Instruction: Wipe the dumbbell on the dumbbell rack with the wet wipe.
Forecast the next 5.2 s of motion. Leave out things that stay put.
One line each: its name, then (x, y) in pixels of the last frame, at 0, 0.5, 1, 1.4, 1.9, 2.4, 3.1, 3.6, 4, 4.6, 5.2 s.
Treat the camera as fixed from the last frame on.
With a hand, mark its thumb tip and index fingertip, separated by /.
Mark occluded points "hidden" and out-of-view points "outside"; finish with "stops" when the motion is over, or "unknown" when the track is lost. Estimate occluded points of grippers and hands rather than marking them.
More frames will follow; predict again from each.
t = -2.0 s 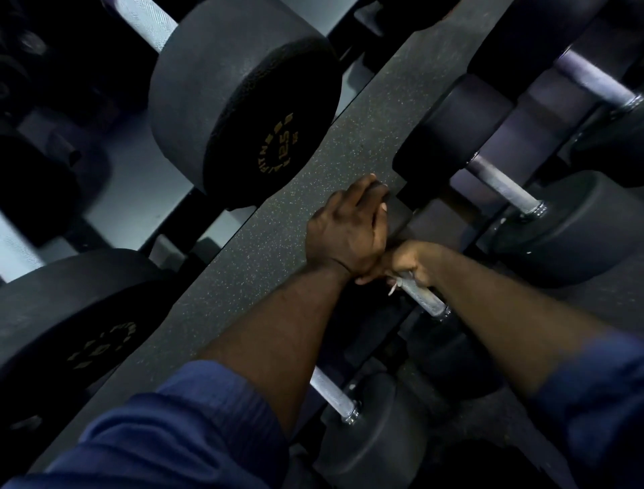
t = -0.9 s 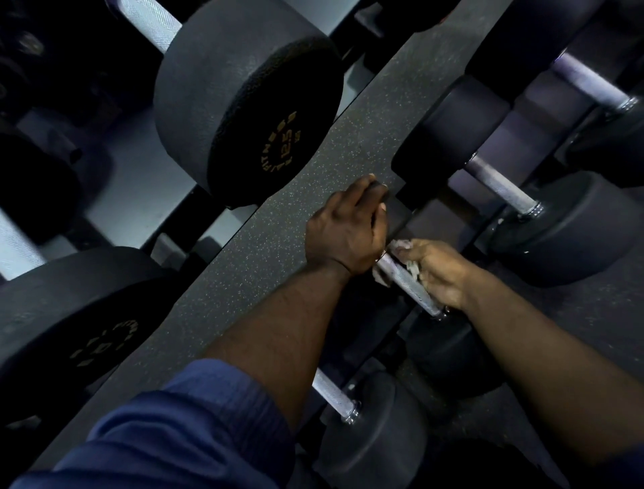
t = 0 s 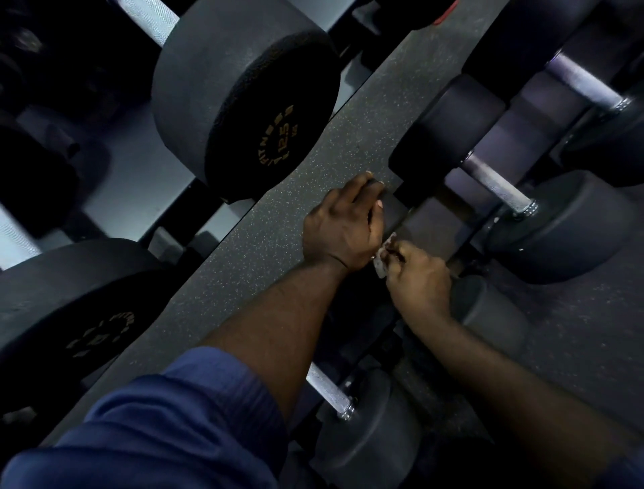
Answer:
crumpled white wet wipe: (382, 258) (382, 256) (381, 251) (379, 256) (387, 262) (376, 266) (370, 270) (388, 285) (390, 286) (430, 310) (430, 300)
left hand: (377, 202)/(378, 181) (377, 202)/(379, 180) (377, 202)/(377, 182) (379, 202)/(381, 181) (377, 203)/(380, 181) (374, 204)/(374, 184) (385, 223)/(383, 200) (384, 215)/(385, 195) stops
right hand: (394, 254)/(392, 248) (390, 251)/(387, 253) (392, 271)/(392, 252) (384, 263)/(390, 263) (399, 253)/(392, 254) (385, 259)/(390, 264) (380, 275)/(379, 270) (392, 295)/(393, 275) (400, 294)/(400, 279) (441, 298)/(440, 297) (445, 289)/(432, 278)

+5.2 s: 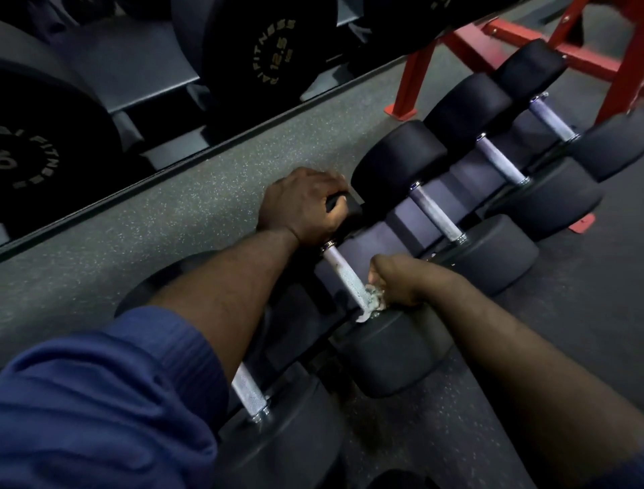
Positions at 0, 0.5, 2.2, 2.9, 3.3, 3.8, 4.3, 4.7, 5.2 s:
crumpled white wet wipe: (370, 302) (372, 297) (341, 332) (351, 306) (347, 273) (335, 258) (320, 265) (358, 315) (337, 285)
left hand: (343, 197)/(347, 184) (343, 197)/(344, 185) (342, 201)/(339, 180) (342, 201)/(339, 183) (340, 201)/(340, 184) (328, 205)/(338, 188) stops
right hand: (385, 292)/(375, 282) (381, 292)/(378, 283) (344, 330)/(337, 321) (365, 299)/(364, 306) (350, 263)/(347, 267) (343, 261)/(344, 264) (340, 267)/(341, 272) (365, 286)/(358, 298) (357, 277)/(353, 284)

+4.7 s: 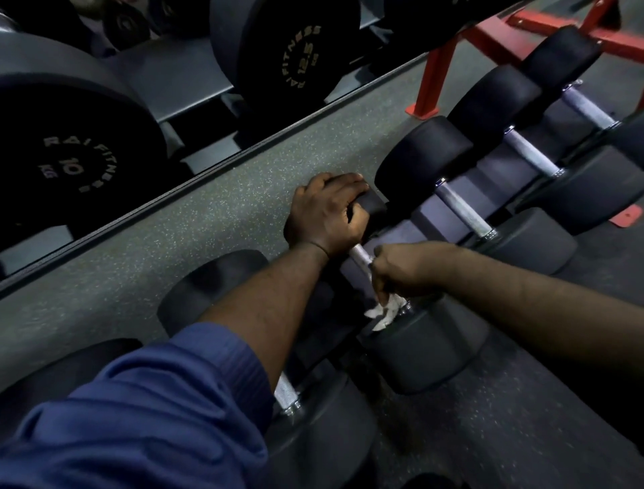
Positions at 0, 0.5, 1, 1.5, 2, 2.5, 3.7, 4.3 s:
crumpled white wet wipe: (386, 312) (364, 282) (340, 269) (356, 288) (370, 258) (388, 260) (502, 179) (451, 179)
left hand: (354, 206)/(361, 187) (354, 205)/(362, 186) (347, 201)/(364, 188) (348, 202)/(364, 187) (348, 201)/(362, 186) (350, 200)/(364, 187) (474, 120)/(461, 125) (472, 123)/(463, 124)
right hand: (392, 283)/(385, 295) (384, 273)/(380, 281) (366, 273)/(376, 274) (370, 286)/(377, 286) (360, 264)/(360, 267) (393, 267)/(398, 245) (505, 179)/(509, 170) (460, 187)/(456, 193)

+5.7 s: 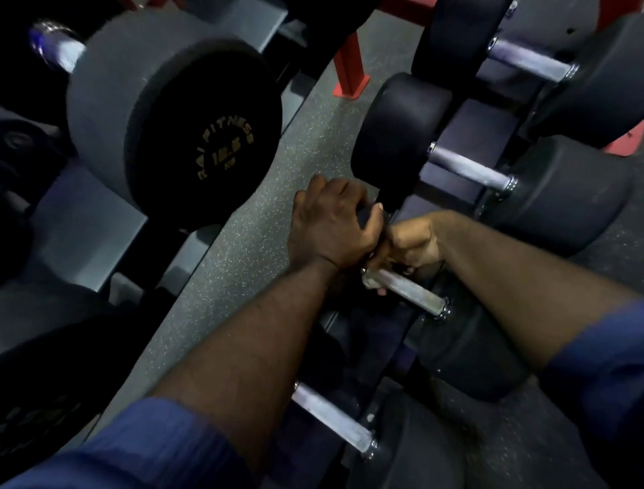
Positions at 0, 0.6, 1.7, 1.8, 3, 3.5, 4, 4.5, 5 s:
crumpled white wet wipe: (376, 285) (367, 269) (384, 267) (394, 279) (396, 279) (409, 280) (423, 294) (431, 286) (431, 300)
right hand: (372, 273)/(369, 283) (386, 278)/(372, 274) (411, 265)/(394, 271) (420, 272)/(403, 277) (399, 271)/(385, 264) (420, 272)/(404, 268) (435, 287)/(431, 280) (441, 286)/(439, 269) (455, 296)/(461, 295)

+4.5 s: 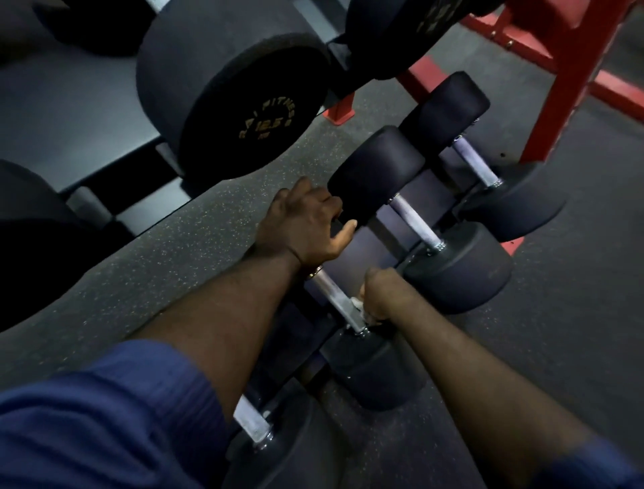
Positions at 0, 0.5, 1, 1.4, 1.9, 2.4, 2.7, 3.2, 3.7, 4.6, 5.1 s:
crumpled white wet wipe: (360, 307) (360, 318) (317, 315) (333, 325) (334, 320) (334, 315) (335, 311) (334, 274) (351, 300) (377, 295) (421, 283)
left hand: (351, 221)/(328, 220) (354, 216)/(327, 218) (355, 216)/(322, 217) (356, 216)/(323, 215) (356, 219)/(326, 217) (355, 218)/(324, 221) (354, 222)/(325, 222) (354, 221)/(329, 219) (352, 221)/(326, 220) (349, 223)/(331, 216) (383, 226)/(352, 215)
right hand: (370, 308)/(370, 295) (379, 320)/(385, 319) (330, 326)/(335, 318) (334, 322)/(341, 312) (328, 324)/(337, 312) (336, 318)/(325, 300) (358, 337)/(369, 328) (337, 277)/(336, 269) (360, 298)/(358, 302) (388, 294)/(378, 300) (417, 262)/(404, 269)

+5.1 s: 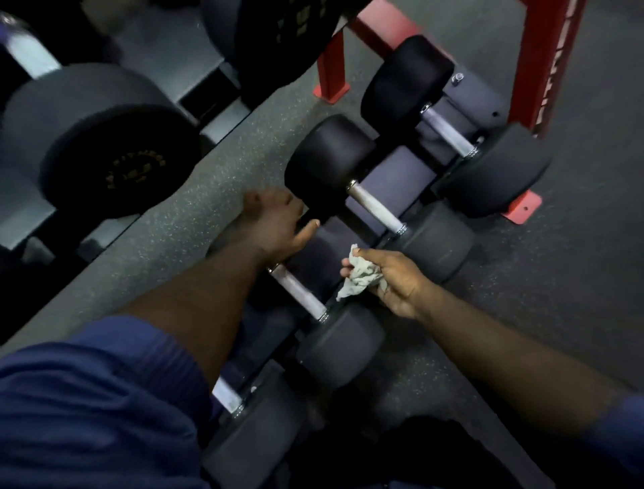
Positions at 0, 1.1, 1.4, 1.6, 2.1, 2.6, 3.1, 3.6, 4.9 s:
crumpled white wet wipe: (360, 274) (362, 184) (362, 184) (362, 185) (358, 190) (353, 194) (349, 199) (352, 191) (366, 188)
left hand: (316, 224)/(295, 214) (365, 131)/(355, 143) (371, 131)/(359, 143) (371, 128)/(360, 141) (376, 131)/(364, 143) (377, 133)/(363, 142) (375, 130)/(364, 141) stops
right hand: (354, 255)/(346, 262) (365, 189)/(361, 191) (361, 180)/(362, 190) (354, 186)/(363, 193) (365, 177)/(371, 184) (368, 181)/(366, 179) (361, 185)/(355, 196) (364, 186)/(362, 197) (362, 187)/(365, 185)

